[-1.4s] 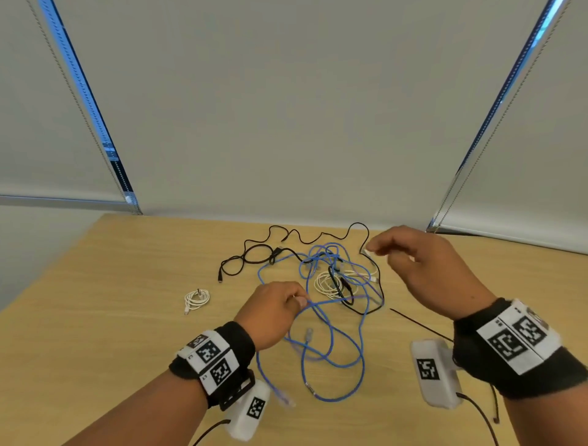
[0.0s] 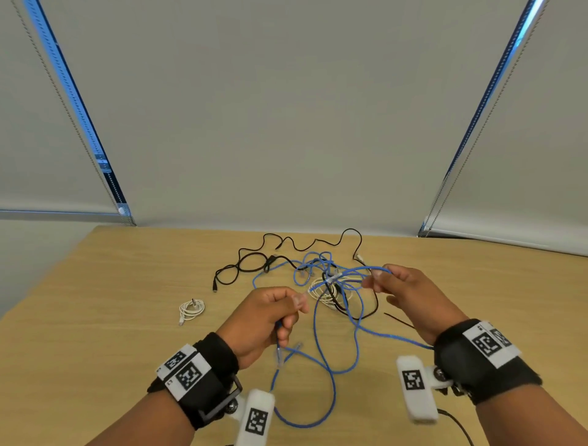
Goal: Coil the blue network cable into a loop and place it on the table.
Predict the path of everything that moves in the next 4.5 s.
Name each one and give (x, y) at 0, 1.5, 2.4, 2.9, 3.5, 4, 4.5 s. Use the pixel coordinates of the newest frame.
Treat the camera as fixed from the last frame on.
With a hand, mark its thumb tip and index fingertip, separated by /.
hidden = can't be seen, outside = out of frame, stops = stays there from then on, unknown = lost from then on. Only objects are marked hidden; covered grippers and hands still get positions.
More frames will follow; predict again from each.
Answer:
blue network cable: (317, 345) (320, 319) (311, 305) (323, 319) (300, 288) (303, 283) (295, 277)
left hand: (306, 295)/(306, 310) (295, 269)/(294, 290) (269, 231)/(293, 232) (315, 286)/(322, 306) (273, 259)/(275, 288) (298, 252)/(320, 243) (283, 246)/(306, 234)
right hand: (372, 271)/(377, 294) (340, 301)/(336, 298) (317, 333)/(306, 326) (351, 285)/(340, 286) (392, 259)/(389, 271) (332, 295)/(333, 298) (312, 318)/(304, 305)

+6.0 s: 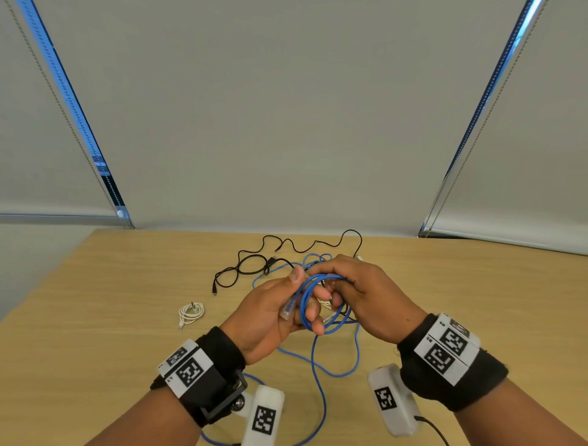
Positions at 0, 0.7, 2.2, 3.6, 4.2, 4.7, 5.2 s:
blue network cable: (320, 303) (301, 270) (321, 297) (318, 308) (327, 311) (324, 334) (334, 335)
left hand: (302, 273)/(325, 296) (272, 250)/(282, 274) (305, 273)/(307, 296) (315, 294)/(317, 308) (318, 292)/(328, 305) (314, 308)/(315, 325) (322, 306)/(341, 306)
right hand: (337, 280)/(307, 272) (317, 309)/(318, 308) (319, 269)/(323, 285) (338, 285)/(332, 299) (331, 275)/(329, 290) (336, 300)/(337, 301) (334, 317)/(325, 319)

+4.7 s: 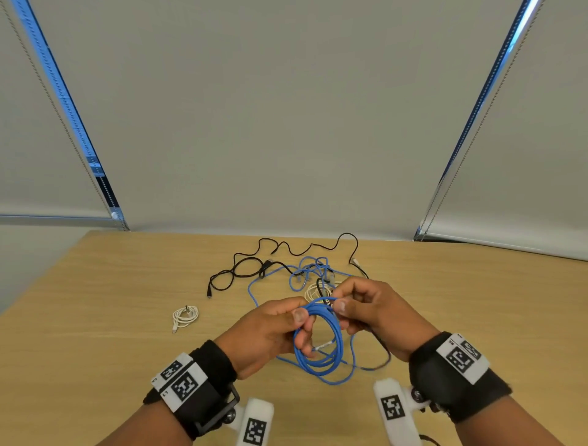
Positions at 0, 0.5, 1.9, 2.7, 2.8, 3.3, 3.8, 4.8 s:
blue network cable: (319, 338) (329, 339) (294, 294) (307, 307) (306, 308) (308, 321) (311, 337) (315, 314)
left hand: (309, 312)/(310, 329) (318, 310)/(336, 310) (275, 283)/(284, 294) (293, 286)/(303, 302) (294, 288)/(302, 305) (298, 292)/(300, 308) (305, 306)/(315, 328) (300, 290)/(304, 311)
right hand: (331, 304)/(332, 305) (329, 321)/(321, 323) (316, 342)/(317, 349) (316, 308)/(299, 295) (317, 311)/(300, 294) (314, 302)/(315, 303) (332, 274)/(335, 276) (323, 304)/(321, 306)

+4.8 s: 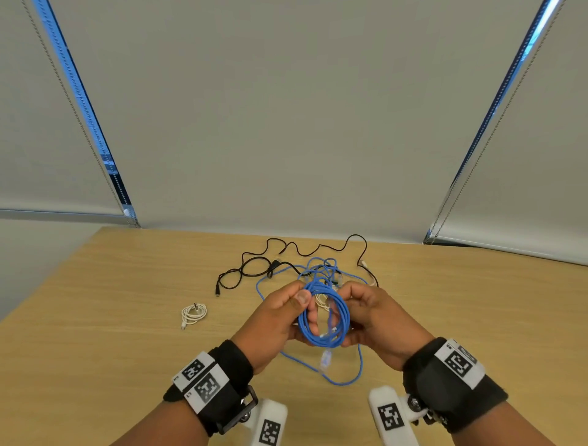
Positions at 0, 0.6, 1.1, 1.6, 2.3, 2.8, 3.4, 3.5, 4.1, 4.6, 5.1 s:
blue network cable: (323, 315) (314, 304) (303, 325) (308, 346) (306, 326) (310, 351) (194, 337) stops
blue network cable: (320, 272) (320, 272) (320, 272) (320, 272) (320, 272) (320, 272) (306, 289) (305, 290) (296, 300) (332, 309) (321, 315)
left hand: (309, 291)/(313, 313) (295, 290)/(304, 304) (305, 312)/(315, 298) (308, 315)/(323, 317) (303, 297)/(310, 289) (299, 335)/(303, 347) (182, 325)/(182, 323) (177, 326)/(175, 322) (280, 300)/(291, 298) (318, 320)/(328, 317) (304, 310)/(310, 303)
right hand: (332, 306)/(330, 308) (321, 339)/(319, 310) (330, 320)/(324, 329) (346, 325)/(342, 324) (328, 317)/(320, 323) (324, 336)/(320, 334) (302, 360)/(302, 356) (303, 363)/(304, 365) (339, 313)/(327, 318) (324, 341)/(325, 360) (332, 323)/(324, 287)

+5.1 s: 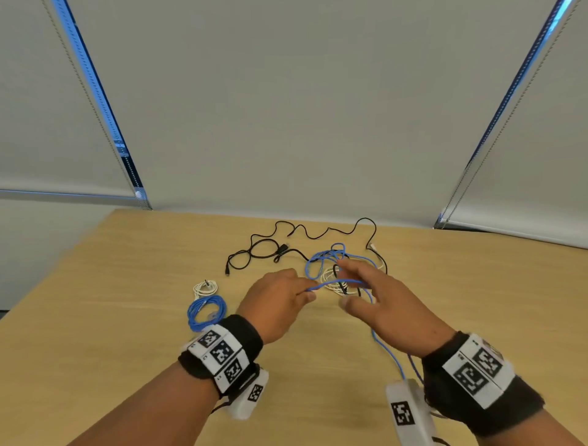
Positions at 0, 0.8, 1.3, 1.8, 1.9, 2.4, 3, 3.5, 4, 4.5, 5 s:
blue network cable: (335, 280) (324, 275) (344, 285) (350, 289) (347, 287) (319, 255) (339, 274) (345, 287) (343, 266) (325, 271) (338, 285)
left hand: (313, 288)/(319, 281) (296, 260)/(294, 271) (324, 296)/(332, 309) (340, 305)/(351, 310) (336, 303)/(347, 306) (303, 238)/(305, 251) (331, 272)/(343, 290) (347, 293)/(350, 306) (328, 259)/(335, 276) (313, 253)/(310, 267) (332, 279)/(339, 297)
right hand: (341, 299)/(334, 265) (329, 322)/(319, 321) (363, 255)/(355, 277) (365, 255)/(348, 269) (365, 256)/(346, 268) (346, 289)/(339, 297) (353, 257)/(342, 267) (344, 258)/(347, 275) (369, 243)/(363, 254) (325, 306)/(329, 315) (342, 274)/(334, 277)

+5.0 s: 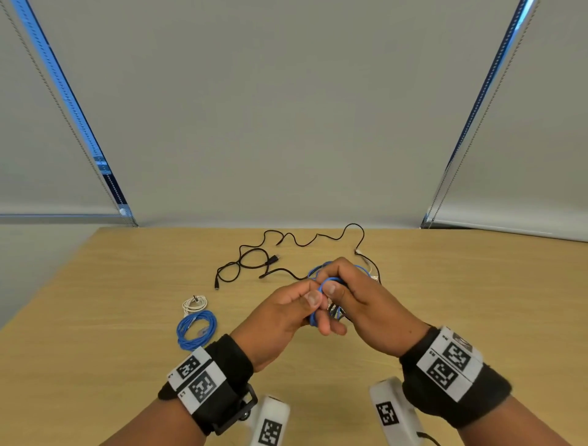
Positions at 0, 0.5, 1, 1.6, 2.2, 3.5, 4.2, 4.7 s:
blue network cable: (323, 294) (303, 250) (308, 295) (277, 224) (294, 268) (297, 268) (291, 268) (292, 273)
left hand: (317, 289)/(326, 306) (277, 231)/(290, 247) (300, 266)/(296, 279) (230, 197)/(236, 216) (267, 248)/(273, 261) (283, 260)/(294, 263) (272, 268)/(282, 273) (277, 266)/(287, 266)
right hand: (328, 283)/(320, 286) (333, 287)/(332, 297) (313, 287)/(310, 295) (352, 257)/(348, 268) (327, 272)/(318, 245) (296, 275)/(286, 272) (308, 283)/(308, 287) (305, 271)/(307, 265)

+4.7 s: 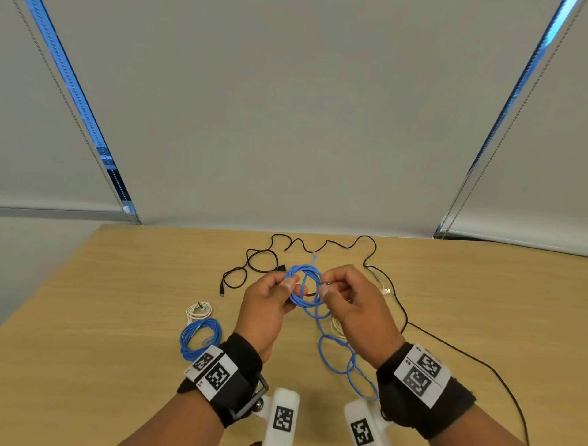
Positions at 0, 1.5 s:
blue network cable: (306, 288) (313, 324)
left hand: (289, 279)/(300, 280) (308, 297)/(308, 313)
right hand: (322, 287)/(323, 281) (317, 294)/(313, 299)

